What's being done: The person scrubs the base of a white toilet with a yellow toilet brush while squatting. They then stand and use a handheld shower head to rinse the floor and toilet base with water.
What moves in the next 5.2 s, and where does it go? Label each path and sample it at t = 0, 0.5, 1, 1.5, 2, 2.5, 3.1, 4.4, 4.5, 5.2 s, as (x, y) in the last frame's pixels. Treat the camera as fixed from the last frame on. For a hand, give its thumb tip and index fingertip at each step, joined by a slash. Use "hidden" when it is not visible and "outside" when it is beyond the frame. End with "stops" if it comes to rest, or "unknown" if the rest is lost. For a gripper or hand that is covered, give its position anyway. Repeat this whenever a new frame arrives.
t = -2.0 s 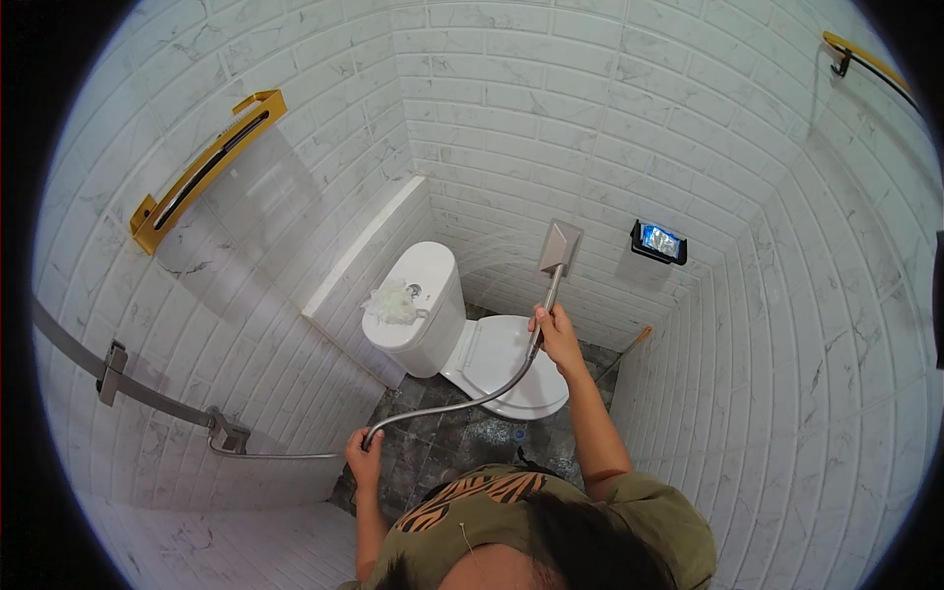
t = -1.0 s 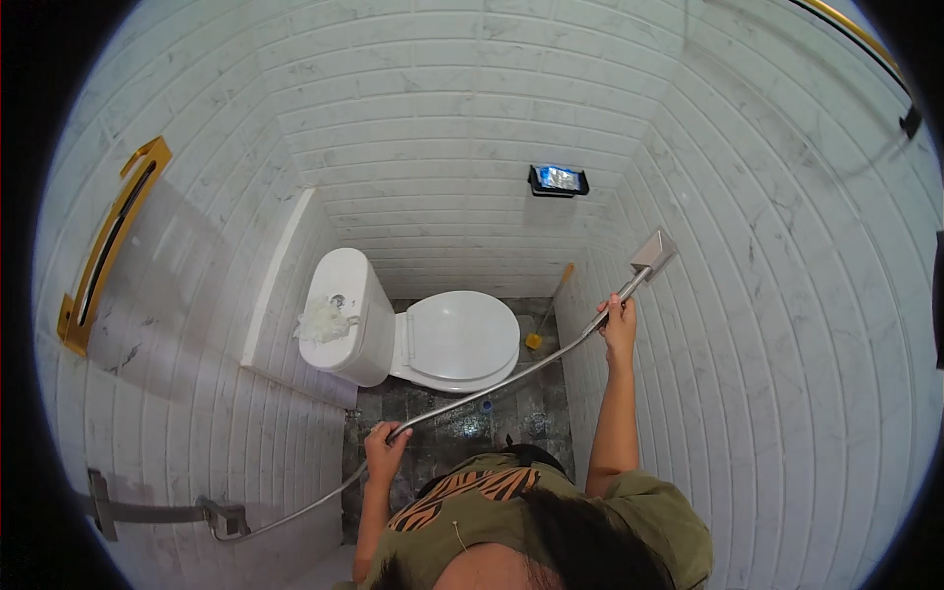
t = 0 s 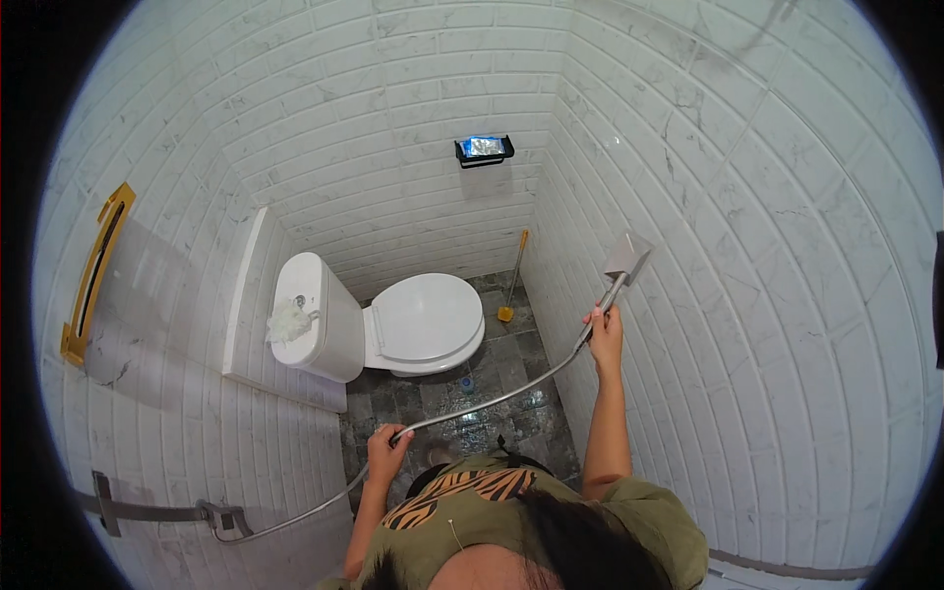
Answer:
square metal shower head: (624, 268) (626, 292) (629, 290) (613, 277) (597, 274) (597, 281) (614, 304) (634, 361) (632, 365) (613, 488)
flexible metal shower hose: (420, 425) (446, 437) (443, 431) (431, 435) (425, 432) (423, 435) (428, 435) (440, 423) (439, 421) (425, 440)
left hand: (411, 432)/(404, 430) (442, 442)/(435, 439) (447, 435)/(440, 431) (433, 437)/(431, 430) (428, 435)/(427, 426) (427, 437)/(426, 429) (433, 439)/(432, 430) (438, 427)/(444, 419) (434, 426)/(441, 420) (421, 442)/(430, 438)
right hand: (596, 308)/(595, 306) (606, 334)/(607, 326) (608, 333)/(611, 322) (594, 321)/(595, 308) (582, 317)/(582, 303) (585, 325)/(585, 311) (601, 347)/(606, 331) (613, 399)/(625, 384) (609, 403)/(622, 389) (572, 513)/(592, 507)

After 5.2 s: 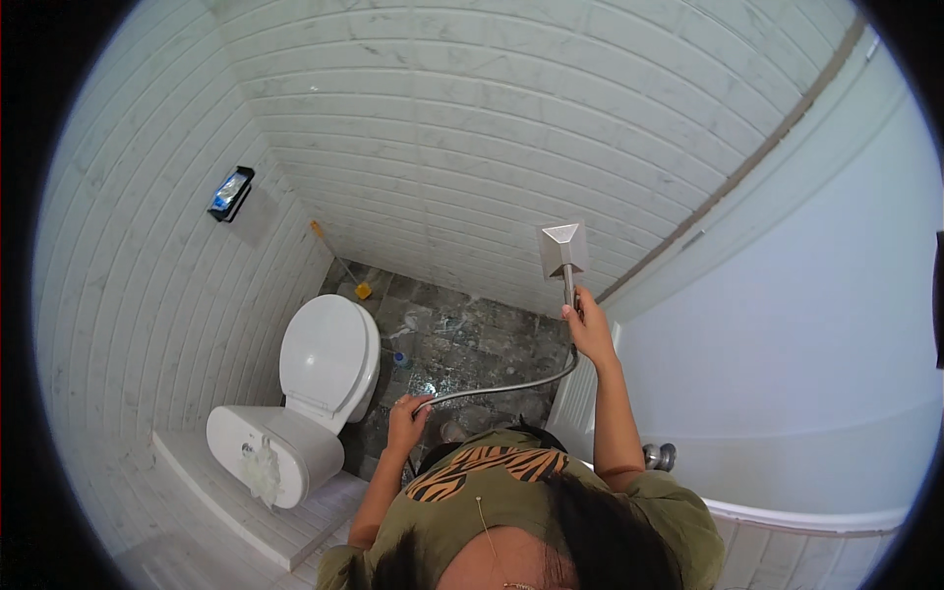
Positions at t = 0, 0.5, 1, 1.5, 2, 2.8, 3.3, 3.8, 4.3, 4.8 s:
square metal shower head: (565, 263) (618, 290) (595, 279) (601, 278) (604, 281) (638, 294) (656, 304) (644, 301) (560, 264) (439, 215)
flexible metal shower hose: (429, 403) (462, 399) (453, 398) (449, 399) (452, 400) (476, 396) (483, 397) (478, 398) (442, 410) (389, 409)
left hand: (429, 408)/(430, 398) (463, 403)/(465, 394) (452, 404)/(452, 394) (445, 407)/(445, 397) (449, 407)/(449, 398) (478, 400)/(477, 391) (485, 401)/(486, 392) (479, 403)/(480, 395) (446, 413)/(444, 404) (393, 406)/(389, 400)
right hand: (567, 307)/(571, 289) (612, 331)/(619, 316) (590, 323)/(596, 310) (594, 309)/(596, 315) (600, 312)/(602, 316) (631, 325)/(636, 323) (646, 332)/(651, 331) (636, 330)/(639, 332) (562, 299)/(564, 299) (447, 245)/(450, 238)

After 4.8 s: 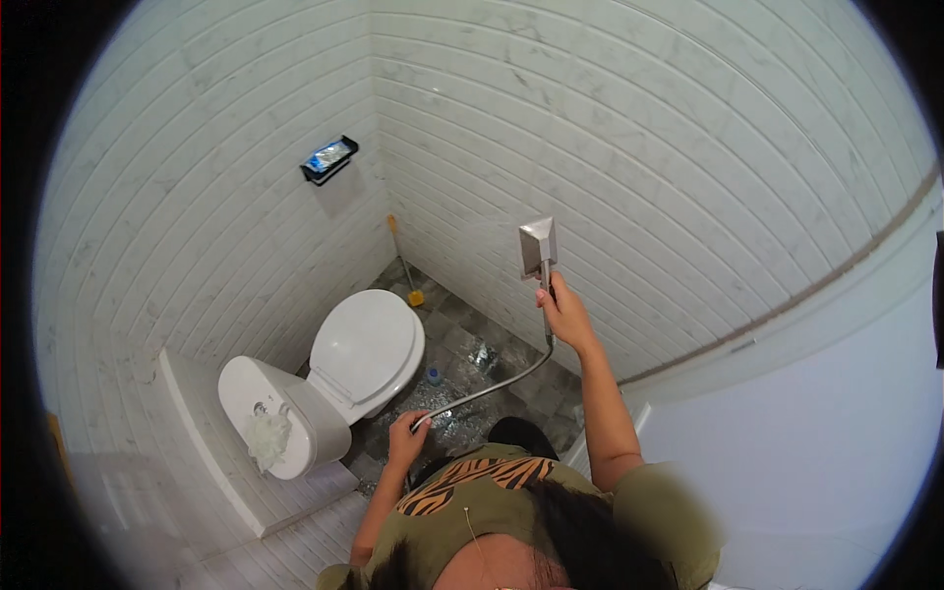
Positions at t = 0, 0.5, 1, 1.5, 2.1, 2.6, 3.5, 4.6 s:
square metal shower head: (541, 260) (432, 183) (299, 200) (304, 339) (388, 344) (408, 351) (434, 388) (453, 412)
flexible metal shower hose: (422, 420) (408, 381) (424, 390) (486, 429) (532, 433) (521, 428) (529, 440) (556, 444)
left hand: (428, 419)/(425, 413) (413, 379)/(407, 379) (424, 355)/(418, 361) (478, 393)/(472, 404) (517, 386)/(514, 396) (509, 377)/(505, 385) (518, 390)/(514, 398) (536, 401)/(533, 410)
right hand: (540, 291)/(544, 284) (442, 209)/(443, 204) (321, 214)/(318, 215) (336, 333)/(324, 336) (417, 330)/(409, 333) (432, 332)/(424, 337) (453, 362)/(444, 369) (466, 387)/(457, 395)

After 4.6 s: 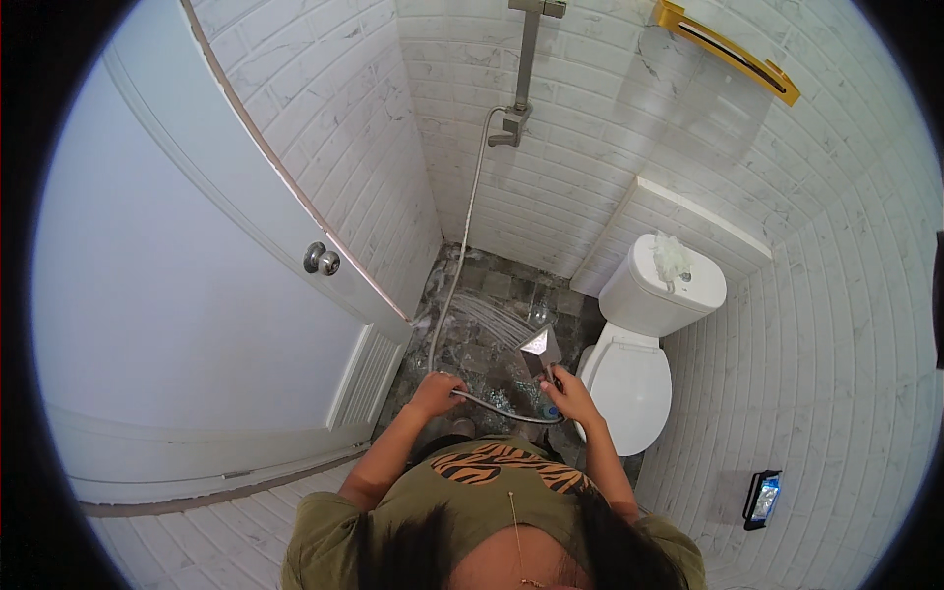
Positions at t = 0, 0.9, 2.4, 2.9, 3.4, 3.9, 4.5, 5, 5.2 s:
square metal shower head: (544, 355) (600, 361) (550, 385) (553, 387) (559, 379) (566, 373) (576, 364) (585, 359) (592, 356)
flexible metal shower hose: (431, 361) (447, 367) (450, 370) (448, 369) (450, 364) (450, 360) (451, 356) stops
left hand: (463, 400)/(462, 390) (475, 410)/(475, 401) (478, 413)/(477, 405) (473, 416)/(474, 407) (475, 412)/(476, 403) (474, 409)/(476, 400) (476, 406)/(477, 396) stops
right hand: (543, 383)/(546, 374) (589, 384)/(589, 383) (548, 407)/(551, 410) (549, 408)/(552, 415) (553, 400)/(554, 409) (558, 392)/(556, 400) (565, 382)/(561, 382) (573, 372)/(570, 377) (583, 366)/(576, 365)

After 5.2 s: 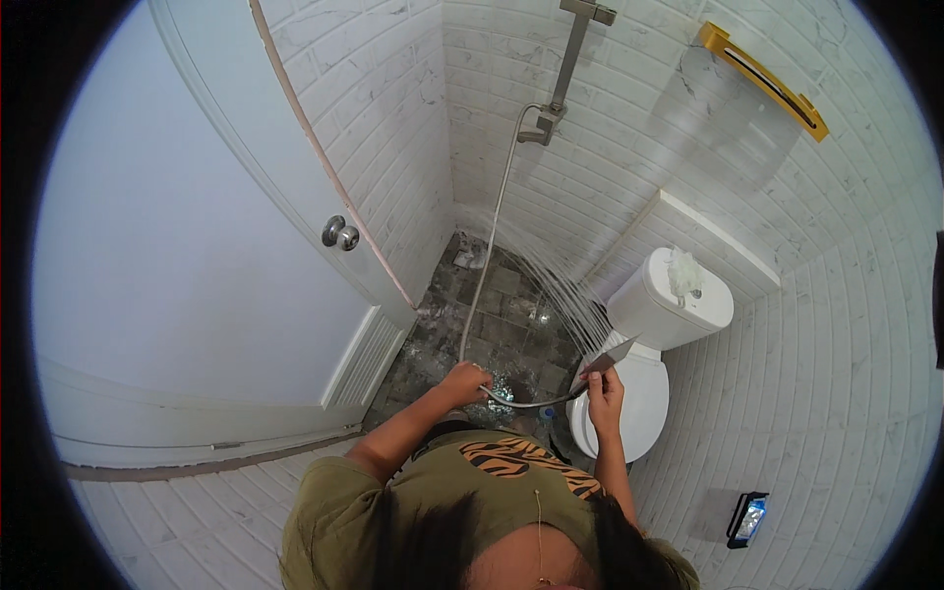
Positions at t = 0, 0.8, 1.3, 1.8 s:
square metal shower head: (605, 361) (635, 350) (617, 338) (596, 332)
flexible metal shower hose: (463, 344) (480, 349) (486, 362) (514, 316)
left hand: (484, 398)/(485, 389) (507, 400)/(507, 391) (516, 407)/(515, 399) (502, 403)/(501, 393)
right hand: (594, 370)/(587, 368) (627, 362)/(618, 366) (611, 353)/(605, 362) (587, 348)/(586, 357)

